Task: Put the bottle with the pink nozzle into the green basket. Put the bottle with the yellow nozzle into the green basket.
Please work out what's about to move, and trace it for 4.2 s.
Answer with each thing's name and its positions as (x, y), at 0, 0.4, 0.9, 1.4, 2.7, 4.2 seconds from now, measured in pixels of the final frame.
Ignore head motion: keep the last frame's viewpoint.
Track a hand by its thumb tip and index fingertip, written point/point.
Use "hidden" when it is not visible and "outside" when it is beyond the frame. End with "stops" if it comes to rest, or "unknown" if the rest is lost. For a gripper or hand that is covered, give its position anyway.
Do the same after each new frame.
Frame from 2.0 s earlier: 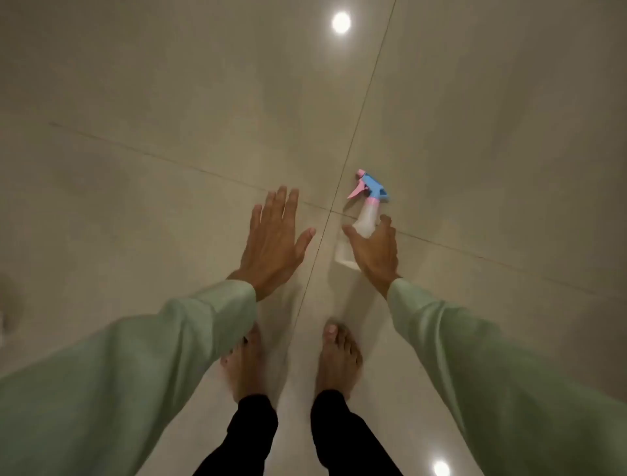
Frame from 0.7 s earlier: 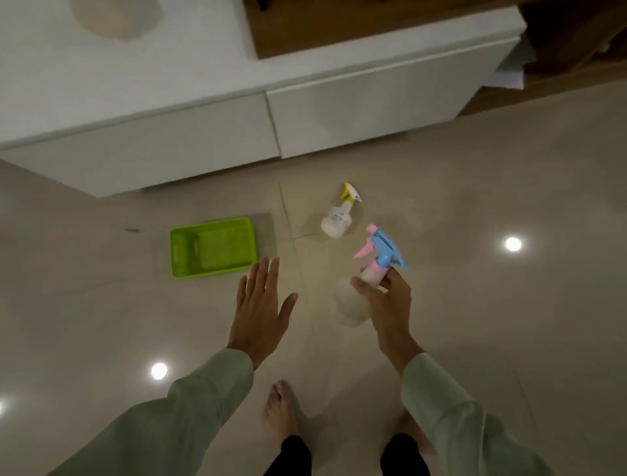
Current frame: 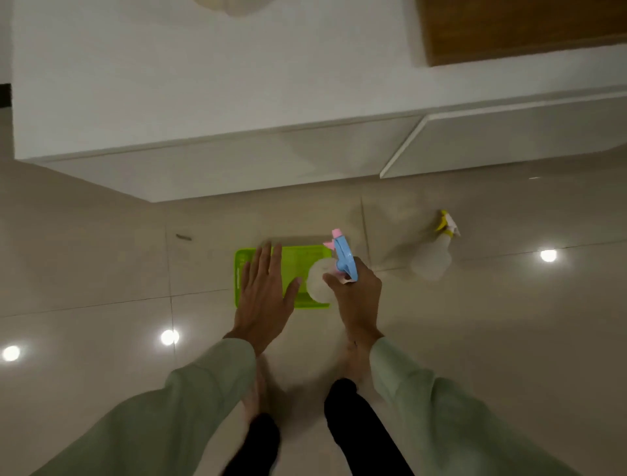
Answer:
spray bottle with pink and blue nozzle: (331, 274) (308, 265) stops
spray bottle with yellow nozzle: (435, 251) (435, 251) (435, 251) (435, 251) (447, 259) (252, 267)
left hand: (297, 275)/(275, 242) (268, 261)/(256, 234) (273, 258)/(262, 229) (304, 268)/(296, 232) (423, 244)/(419, 212) (214, 266)/(215, 241)
right hand: (325, 276)/(333, 268) (300, 269)/(309, 262) (297, 275)/(311, 262) (330, 281)/(358, 262) (446, 243)/(454, 240) (241, 276)/(251, 266)

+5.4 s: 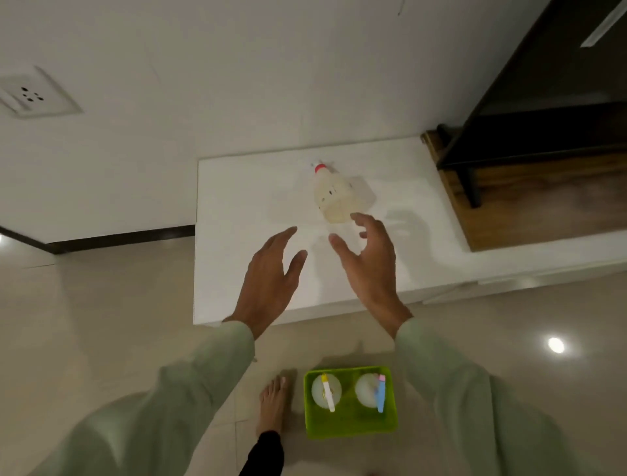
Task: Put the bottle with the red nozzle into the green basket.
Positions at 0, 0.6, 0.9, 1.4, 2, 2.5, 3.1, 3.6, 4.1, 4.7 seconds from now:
spray bottle with red collar: (333, 192) (326, 193) (329, 211) (386, 347) (370, 432) (353, 418) (352, 418) (352, 418) (352, 418) (355, 423)
left hand: (303, 252)/(295, 226) (293, 175)/(291, 163) (295, 196)/(294, 180) (342, 332)/(339, 304) (333, 415)/(331, 387) (327, 408)/(317, 379) (336, 394)/(324, 383) (331, 391)/(325, 392) (334, 392)/(324, 381) (331, 398)/(319, 385)
right hand: (331, 235)/(353, 215) (310, 178)/(324, 179) (314, 203)/(319, 202) (378, 328)/(384, 319) (361, 430)/(373, 423) (346, 423)/(357, 414) (367, 421)/(387, 420) (377, 391)/(377, 386) (369, 390)/(381, 378) (350, 418)/(355, 407)

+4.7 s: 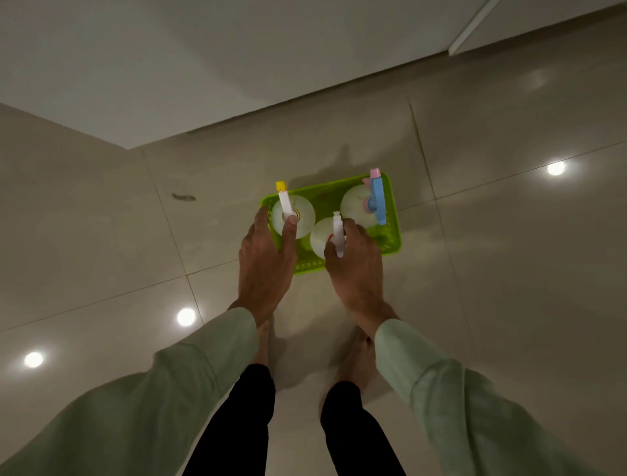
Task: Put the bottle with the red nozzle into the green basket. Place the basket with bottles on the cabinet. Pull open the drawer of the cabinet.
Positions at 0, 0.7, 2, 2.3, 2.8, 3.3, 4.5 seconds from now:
spray bottle with red collar: (331, 238) outside stops
green plastic basket: (330, 224) (330, 224) (309, 132) outside outside outside outside
white cabinet drawer: (255, 51) (255, 51) (255, 51) (255, 51) (255, 51) (255, 51) (269, 94)
left hand: (292, 215)/(274, 201) (269, 235)/(249, 222) (30, 199)/(50, 137) unknown
right hand: (331, 242)/(337, 227) (380, 241)/(406, 224) (563, 155)/(518, 121) outside outside outside (343, 69)/(300, 87)

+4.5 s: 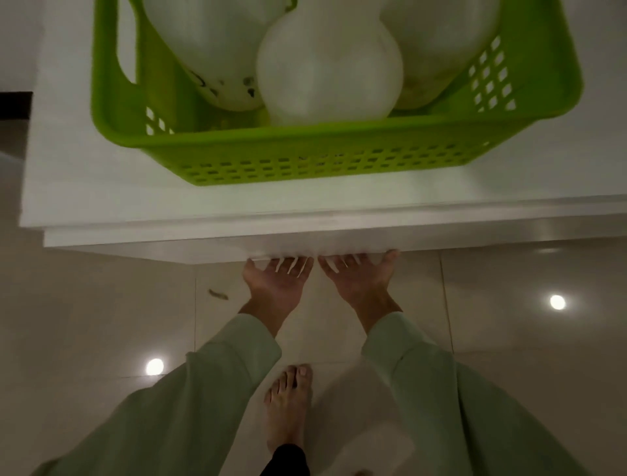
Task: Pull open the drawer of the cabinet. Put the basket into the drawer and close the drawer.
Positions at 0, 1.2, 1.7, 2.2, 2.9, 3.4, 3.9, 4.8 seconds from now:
green plastic basket: (333, 93) (333, 93) (333, 93) (333, 93) (349, 101) (415, 378) (381, 360) (366, 347)
white cabinet drawer: (323, 240) (379, 364) (381, 395) stops
left hand: (250, 256)/(282, 250) outside outside (87, 14)/outside (102, 156)/(141, 82) outside/(194, 366) (282, 409)/(261, 347) (294, 392)/(269, 336)
right hand: (395, 245)/(351, 241) outside outside (583, 16)/outside (604, 133)/(582, 90) outside (527, 402)/(504, 362) (448, 360)/(447, 327)

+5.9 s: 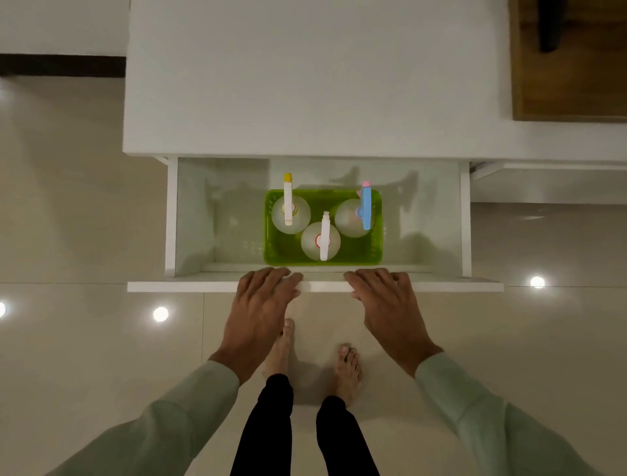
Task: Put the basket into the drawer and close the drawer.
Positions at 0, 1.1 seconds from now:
white cabinet drawer: (317, 240) (324, 171)
left hand: (290, 293)/(293, 276) (276, 160)/(303, 137)
right hand: (364, 290)/(351, 276) (383, 165)/(359, 132)

